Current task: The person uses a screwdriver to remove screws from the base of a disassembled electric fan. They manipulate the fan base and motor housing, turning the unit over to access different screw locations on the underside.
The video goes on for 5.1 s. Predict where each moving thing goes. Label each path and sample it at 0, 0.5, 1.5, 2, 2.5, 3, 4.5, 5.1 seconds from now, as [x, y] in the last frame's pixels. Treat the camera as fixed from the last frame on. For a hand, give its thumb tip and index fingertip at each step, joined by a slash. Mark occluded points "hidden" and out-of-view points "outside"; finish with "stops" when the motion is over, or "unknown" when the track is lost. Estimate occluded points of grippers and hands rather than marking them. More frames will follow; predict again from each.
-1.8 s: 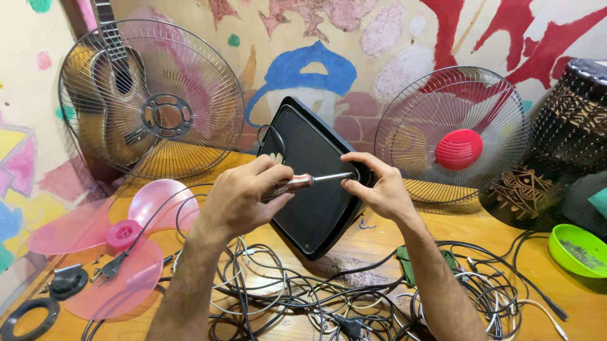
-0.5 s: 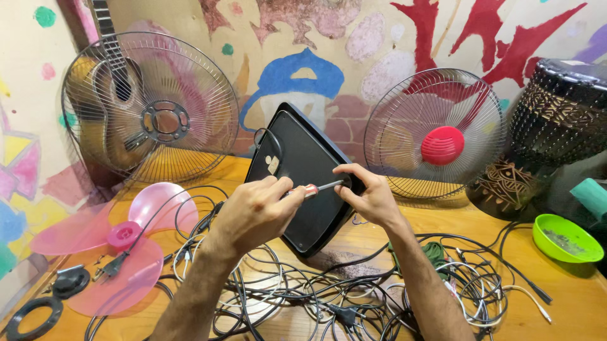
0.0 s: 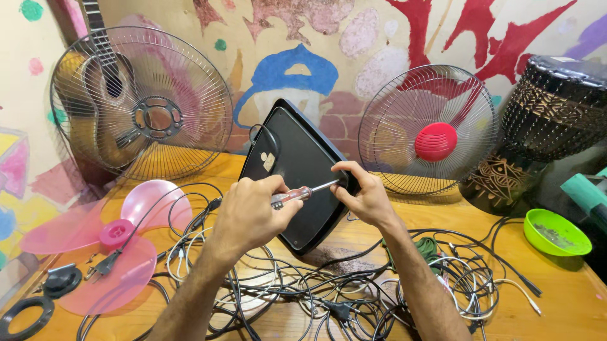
screwdriver with stars-and-stripes handle: [302, 193] [298, 193] [307, 190] [309, 193] [313, 189] [317, 192] [310, 194] [312, 194]
left hand: [300, 202]/[284, 199] [287, 203]/[277, 190] [308, 189]/[279, 175] [312, 201]/[291, 184] [303, 210]/[296, 181] [317, 202]/[280, 199] [310, 209]/[285, 188] [313, 201]/[280, 198]
right hand: [333, 188]/[335, 170] [332, 187]/[337, 178] [319, 196]/[331, 180] [320, 191]/[326, 191] [324, 187]/[328, 185] [323, 195]/[334, 188] [323, 194]/[328, 187] [329, 195]/[326, 188]

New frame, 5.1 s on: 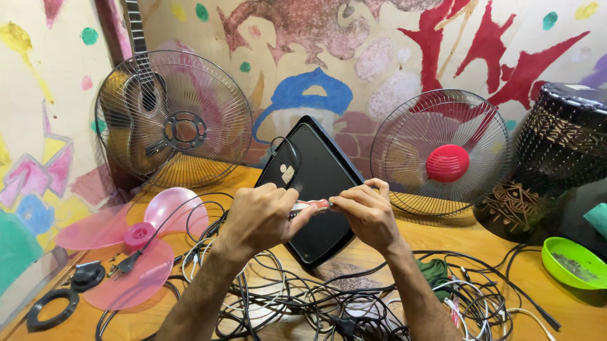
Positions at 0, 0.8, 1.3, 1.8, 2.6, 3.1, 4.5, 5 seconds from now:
screwdriver with stars-and-stripes handle: [320, 206] [324, 207] [327, 212] [329, 205] [333, 209] [335, 218] [333, 219] [324, 211]
left hand: [320, 212]/[289, 208] [327, 211]/[302, 208] [315, 224]/[317, 213] [329, 214]/[309, 205] [325, 223]/[304, 209] [327, 239]/[315, 217] [327, 232]/[307, 226] [314, 219]/[288, 221]
right hand: [336, 207]/[333, 201] [337, 215]/[344, 201] [343, 213]/[350, 206] [349, 212]/[350, 205] [356, 215]/[357, 201] [356, 218]/[361, 211] [369, 221]/[374, 207] [361, 212]/[365, 203]

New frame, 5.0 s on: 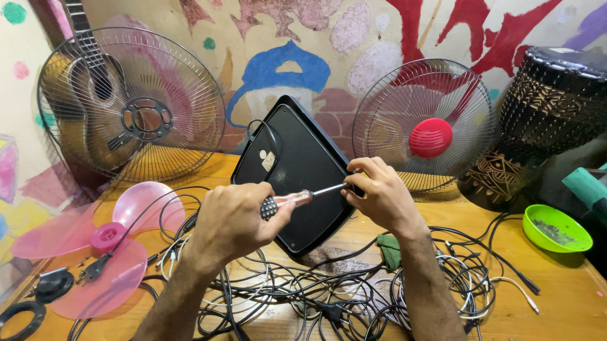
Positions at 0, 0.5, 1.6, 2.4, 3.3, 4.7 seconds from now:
screwdriver with stars-and-stripes handle: [303, 197] [270, 184] [259, 196] [261, 198] [266, 197] [257, 197]
black electric fan base: [294, 174] [284, 174] [264, 171] [267, 173] [269, 172] [263, 174]
left hand: [292, 206]/[264, 209] [263, 189]/[235, 198] [256, 200]/[225, 207] [254, 202]/[230, 209] [262, 200]/[232, 208] [251, 202]/[222, 208]
right hand: [344, 195]/[348, 186] [333, 186]/[336, 182] [321, 186]/[322, 176] [320, 185]/[324, 177] [322, 188]/[325, 181] [318, 187]/[319, 176]

